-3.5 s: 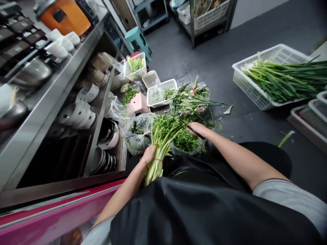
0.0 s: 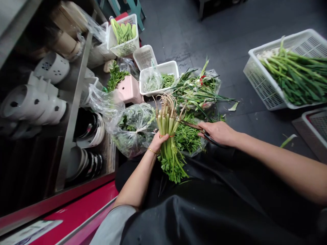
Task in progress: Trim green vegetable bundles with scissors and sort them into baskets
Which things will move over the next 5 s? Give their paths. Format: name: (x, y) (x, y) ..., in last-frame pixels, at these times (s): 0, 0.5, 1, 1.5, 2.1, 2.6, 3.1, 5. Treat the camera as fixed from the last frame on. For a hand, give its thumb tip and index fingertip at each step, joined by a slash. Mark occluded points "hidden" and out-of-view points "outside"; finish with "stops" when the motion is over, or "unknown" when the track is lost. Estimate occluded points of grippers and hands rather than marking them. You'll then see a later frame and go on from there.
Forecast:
celery bunch with red band: (169, 140) (169, 145) (169, 145) (168, 145) (166, 145) (168, 145) hidden (168, 146)
black-handled scissors: (199, 129) (198, 133) (200, 139) (196, 136) (207, 134) (200, 143) (193, 141) (198, 136)
left hand: (169, 135)/(170, 132) (167, 139)/(173, 139) (165, 140)/(174, 140) (169, 139)/(174, 140) (161, 138)/(172, 140) (166, 140)/(172, 138) unknown
right hand: (199, 133)/(200, 129) (195, 138)/(196, 132) (196, 144)/(197, 140) (194, 140)/(194, 130) (200, 141)/(199, 139) (196, 147)/(200, 142) (190, 147)/(195, 140) (195, 139)/(198, 136)

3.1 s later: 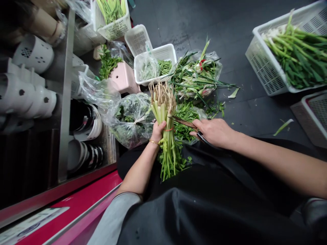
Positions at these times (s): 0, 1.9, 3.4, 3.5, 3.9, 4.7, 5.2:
celery bunch with red band: hidden (167, 133) hidden (167, 135) (169, 135) (172, 139) (172, 138)
black-handled scissors: (193, 127) (199, 122) (201, 119) (203, 119) (198, 94) (184, 97) (186, 97)
right hand: (191, 133)/(195, 126) (196, 125)/(199, 122) (197, 125)/(200, 119) (199, 125)/(203, 118) (189, 111)/(186, 96) (183, 112)/(179, 100) (182, 111)/(179, 100)

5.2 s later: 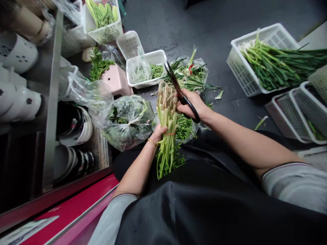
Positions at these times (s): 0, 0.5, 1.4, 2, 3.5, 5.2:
black-handled scissors: (180, 94) (178, 96) (208, 102) (204, 119) (205, 113) (198, 115)
left hand: (167, 126)/(172, 121) (171, 132)/(173, 125) (166, 129)/(169, 121) (167, 131)/(171, 123) (174, 131)/(174, 125) unknown
right hand: (178, 107)/(174, 97) (175, 110)/(172, 98) (198, 113)/(196, 105) (201, 126)/(203, 121) (210, 111)/(207, 111) (198, 122)/(201, 114)

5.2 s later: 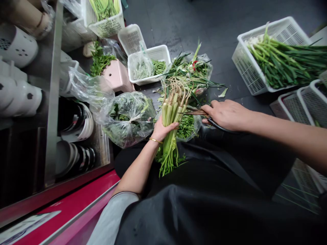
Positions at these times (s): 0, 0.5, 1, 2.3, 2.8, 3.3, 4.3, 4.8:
black-handled scissors: (202, 114) (203, 114) (199, 117) (204, 120) (200, 121) (195, 110) (202, 117) (199, 118)
right hand: (201, 120)/(204, 112) (200, 121)/(204, 114) (200, 121)/(200, 121) (201, 125)/(206, 122) (197, 125)/(197, 126) (197, 114)/(199, 111) (200, 123)/(205, 120) (195, 123)/(196, 122)

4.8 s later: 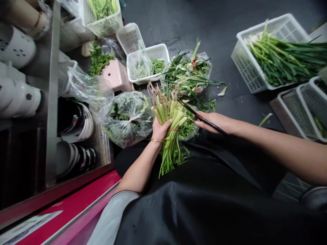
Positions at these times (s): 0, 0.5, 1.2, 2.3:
black-handled scissors: (198, 116) (198, 112) (193, 112) (194, 114)
left hand: (171, 120)/(165, 114) (171, 120)/(167, 115) (170, 121)/(167, 116) (163, 116)/(164, 111)
right hand: (195, 122)/(196, 121) (197, 115)/(200, 116) (192, 119)/(196, 116) (195, 122)/(199, 116)

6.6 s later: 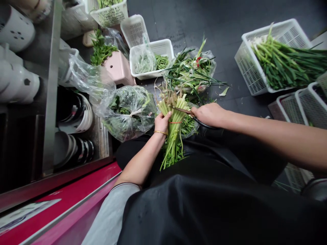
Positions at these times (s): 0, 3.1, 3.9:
celery bunch with red band: (174, 126) (179, 132) (178, 132)
black-handled scissors: (191, 114) (197, 107) (202, 106)
left hand: (172, 111)/(169, 112) (182, 117)/(177, 115) (179, 117)/(177, 117)
right hand: (195, 115)/(196, 115) (201, 108)/(202, 105) (206, 105)/(210, 103)

